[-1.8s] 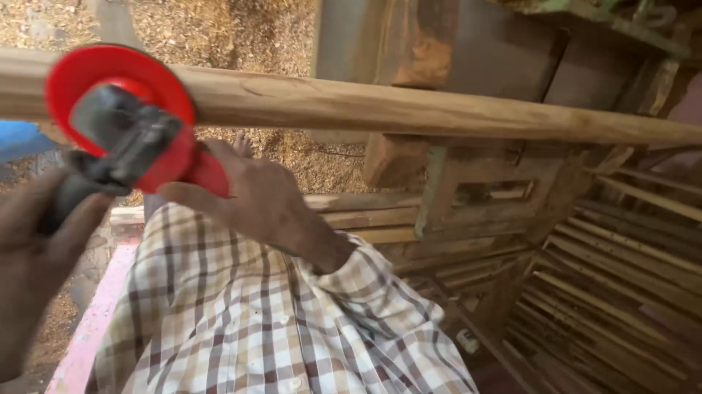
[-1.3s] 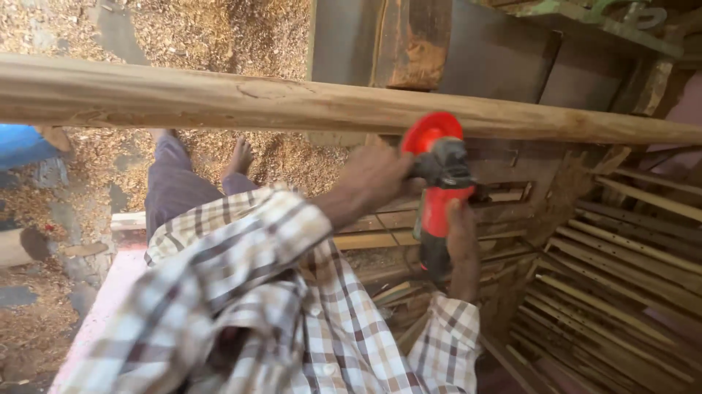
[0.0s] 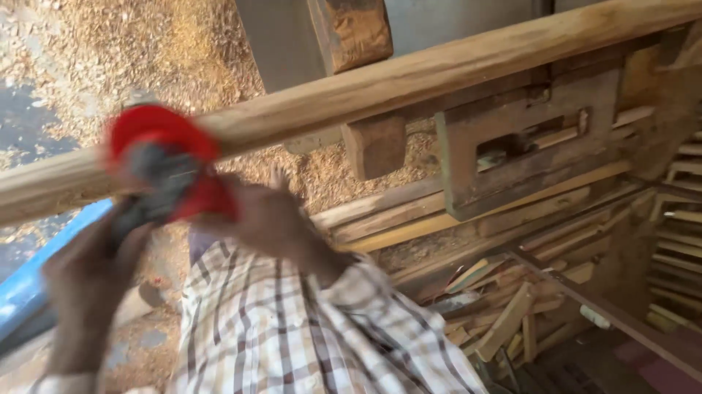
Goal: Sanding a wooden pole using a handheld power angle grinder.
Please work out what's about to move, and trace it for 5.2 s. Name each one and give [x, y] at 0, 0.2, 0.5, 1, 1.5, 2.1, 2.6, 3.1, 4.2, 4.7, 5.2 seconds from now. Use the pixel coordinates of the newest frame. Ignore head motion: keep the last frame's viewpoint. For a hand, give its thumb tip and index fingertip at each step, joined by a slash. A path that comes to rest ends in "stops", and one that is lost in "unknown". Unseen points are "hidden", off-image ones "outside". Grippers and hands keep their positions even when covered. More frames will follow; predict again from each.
red angle grinder: [184, 184] [167, 193] [420, 164] [111, 197] [340, 143] [59, 186] [233, 172] [10, 230] [196, 205] [211, 196] [134, 203]
left hand: [161, 224]/[141, 195] [156, 235]/[132, 215] [386, 172]/[368, 158] [93, 241]/[80, 221] [304, 151]/[280, 161] [17, 235]/[12, 224] [177, 188]/[181, 180] outside [156, 228]/[153, 223] [161, 226]/[166, 204] [101, 240]/[74, 221]
right hand: [206, 218]/[223, 182] [194, 231]/[212, 190] [427, 179]/[427, 164] [126, 232]/[151, 191] [357, 143]/[350, 151] [79, 205]/[106, 182] [268, 166]/[265, 174] [23, 256]/[58, 212] [199, 217]/[213, 189] [234, 203]/[244, 183] [158, 230]/[171, 184]

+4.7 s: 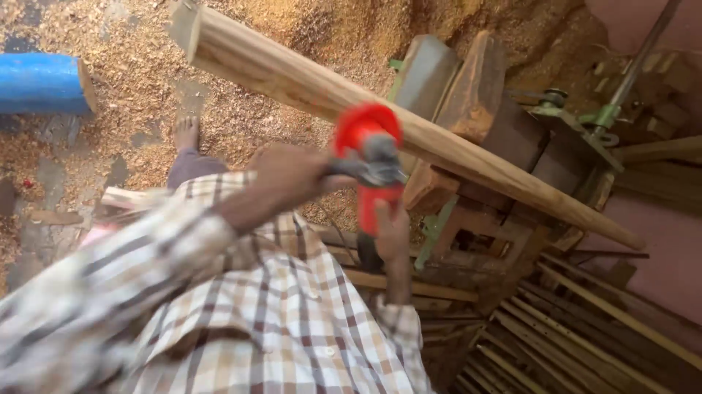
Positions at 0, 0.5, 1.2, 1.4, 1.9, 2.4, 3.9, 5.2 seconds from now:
red angle grinder: [378, 184] [319, 150] [446, 213] [376, 175] [257, 117] [258, 94] [464, 201] [276, 128]
long tapered wooden pole: [444, 151] [444, 151] [439, 159] [437, 153] [428, 138] stops
left hand: [353, 187]/[349, 169] [289, 163]/[273, 132] [242, 97]/[258, 60] [239, 133]/[258, 61] [180, 97]/[173, 94] [182, 77]/[172, 73] [451, 177]/[421, 173] [213, 145]/[190, 133]
right hand: [383, 198]/[378, 185] [309, 180]/[341, 152] [447, 216]/[443, 209] [365, 188]/[369, 178] [252, 145]/[273, 142] [259, 123]/[279, 124] [475, 211]/[446, 217] [275, 156]/[294, 142]

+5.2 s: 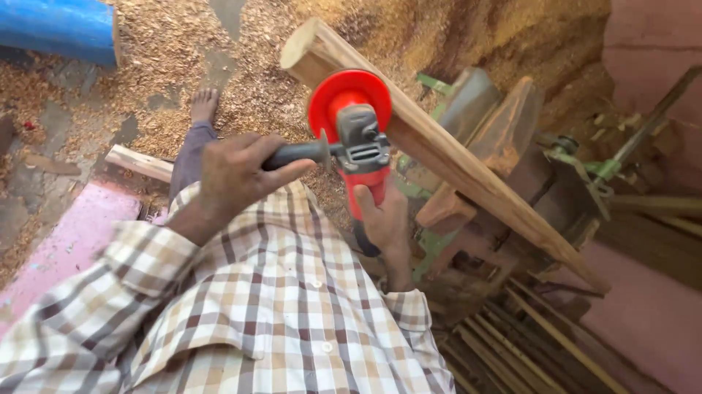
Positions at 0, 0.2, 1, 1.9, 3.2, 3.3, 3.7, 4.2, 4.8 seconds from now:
red angle grinder: [362, 164] [358, 169] [364, 165] [417, 162] [341, 177] [344, 177] [375, 175] [396, 177] [372, 177]
left hand: [308, 175]/[284, 157] [305, 171]/[282, 155] [322, 170]/[298, 156] [385, 139]/[337, 147] [287, 177]/[264, 159] [287, 179]/[262, 161] [325, 180]/[301, 157] [361, 173]/[333, 156] [336, 178]/[305, 153]
right hand: [356, 188]/[367, 173] [353, 187]/[363, 168] [366, 190]/[371, 180] [431, 168]/[402, 174] [335, 196]/[349, 182] [335, 196]/[349, 182] [369, 194]/[376, 178] [398, 193]/[387, 186] [373, 199]/[372, 187]

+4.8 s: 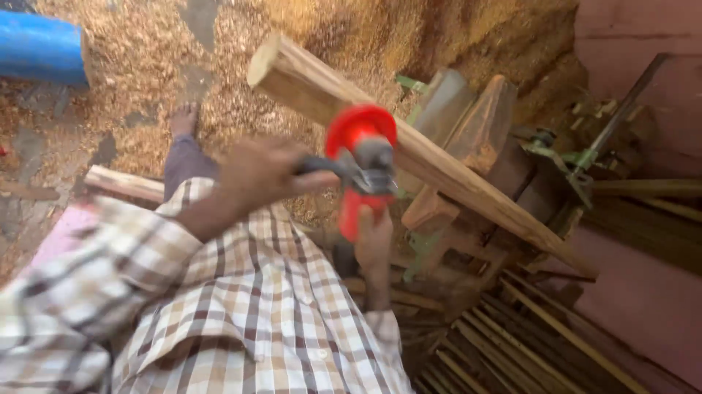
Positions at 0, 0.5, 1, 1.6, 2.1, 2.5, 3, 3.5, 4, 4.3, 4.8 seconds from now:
red angle grinder: [367, 186] [335, 146] [396, 187] [463, 241] [409, 142] [459, 210] [372, 167] [355, 193] [332, 200] [401, 217] [422, 227]
left hand: [334, 187]/[304, 165] [286, 147]/[255, 143] [375, 170]/[344, 162] [463, 226]/[435, 210] [375, 139]/[349, 129] [446, 195]/[415, 183] [329, 165]/[320, 151] [312, 206]/[293, 183] [297, 206]/[280, 190] [363, 213]/[343, 195] [407, 226]/[386, 207]
right hand: [369, 208]/[368, 197] [343, 168]/[338, 159] [403, 197]/[382, 199] [466, 244]/[444, 234] [414, 157]/[390, 163] [467, 218]/[445, 206] [363, 185]/[373, 162] [351, 220]/[357, 209] [330, 221]/[344, 200] [388, 229]/[386, 221] [415, 240]/[404, 231]

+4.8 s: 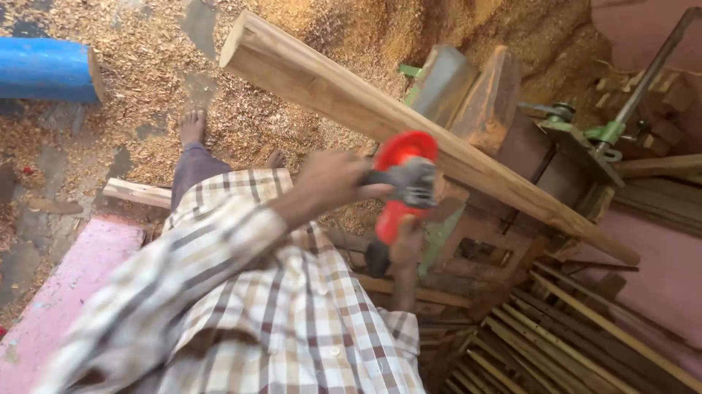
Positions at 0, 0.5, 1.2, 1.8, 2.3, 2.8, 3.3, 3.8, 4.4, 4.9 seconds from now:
red angle grinder: [406, 197] [322, 129] [433, 175] [403, 168] [424, 216] [321, 156] [295, 140] [442, 186] [318, 124] [309, 101]
long tapered wooden pole: [452, 155] [452, 155] [452, 155] [452, 155] [447, 140] [424, 133] stops
left hand: [383, 194]/[360, 177] [266, 127]/[243, 116] [420, 157]/[401, 140] [389, 142]/[358, 120] [274, 77]/[290, 44] [231, 183]/[229, 115] [225, 139]/[214, 115] [423, 161]/[399, 154] [256, 130]/[243, 114] [251, 121]/[231, 96]
right hand: [404, 213]/[393, 206] [327, 167]/[346, 139] [429, 185]/[435, 176] [408, 175]/[395, 171] [405, 231]/[401, 223] [296, 204]/[320, 171] [294, 167]/[300, 153] [447, 198]/[425, 201] [319, 146]/[317, 133] [308, 134]/[318, 114]

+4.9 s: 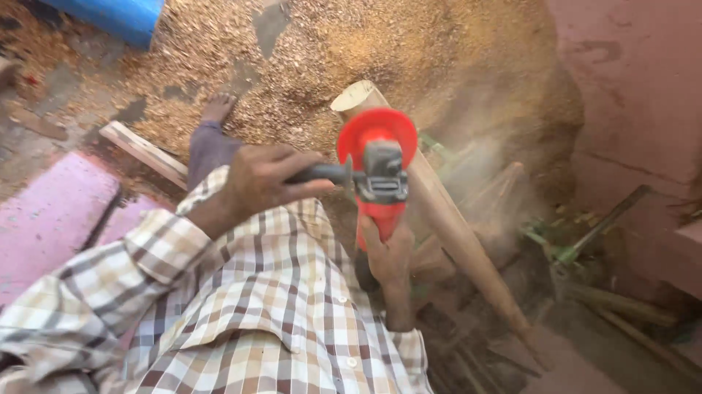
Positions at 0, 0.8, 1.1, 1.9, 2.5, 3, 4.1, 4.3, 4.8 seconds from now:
red angle grinder: [381, 197] [380, 186] [378, 182] [402, 257] [395, 239] [428, 261] [412, 235] [392, 239] [504, 383]
left hand: [328, 194]/[321, 164] [332, 179]/[315, 162] [333, 175]/[315, 160] [371, 250]/[362, 227] [361, 237]/[348, 219] [414, 249]/[400, 229] [392, 266]/[401, 246] [388, 275]/[391, 263] [508, 364]/[496, 340]
right hand: [365, 220]/[378, 202] [376, 203]/[377, 182] [380, 203]/[378, 188] [393, 273]/[389, 260] [389, 265]/[384, 247] [430, 271]/[413, 253] [410, 280]/[409, 241] [388, 286]/[398, 239] [437, 338]/[422, 326]

